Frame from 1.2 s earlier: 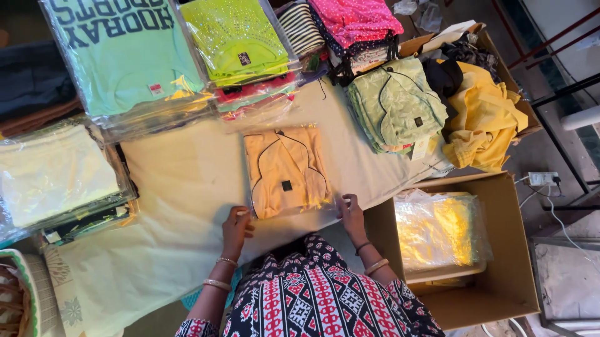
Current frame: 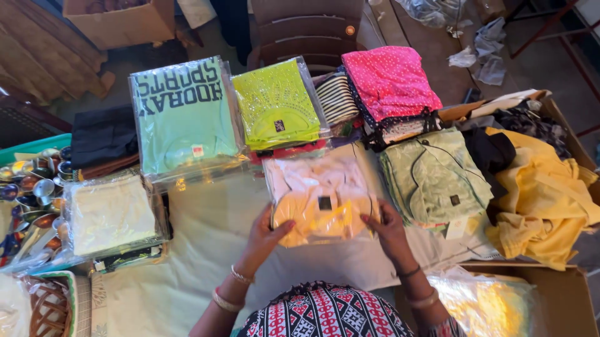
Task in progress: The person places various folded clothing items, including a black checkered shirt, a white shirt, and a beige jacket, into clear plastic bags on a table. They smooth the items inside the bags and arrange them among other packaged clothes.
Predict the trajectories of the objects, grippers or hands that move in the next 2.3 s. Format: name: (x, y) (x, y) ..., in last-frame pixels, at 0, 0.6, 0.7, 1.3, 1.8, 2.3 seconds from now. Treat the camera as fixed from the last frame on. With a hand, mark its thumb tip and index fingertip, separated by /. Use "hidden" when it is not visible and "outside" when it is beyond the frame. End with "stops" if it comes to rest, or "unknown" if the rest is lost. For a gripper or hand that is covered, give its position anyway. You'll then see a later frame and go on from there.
peach shirt in clear plastic bag: (321, 195) (285, 108) (285, 109) (282, 112) (262, 111) (217, 89)
left hand: (292, 223)/(290, 206) (264, 136)/(248, 128) (262, 137)/(245, 127) (262, 144)/(257, 124) (225, 128)/(223, 100) (163, 127)/(146, 109)
right hand: (364, 216)/(366, 202) (317, 126)/(323, 115) (317, 128)/(325, 116) (316, 130)/(315, 117) (297, 113)/(295, 97) (245, 94)/(239, 78)

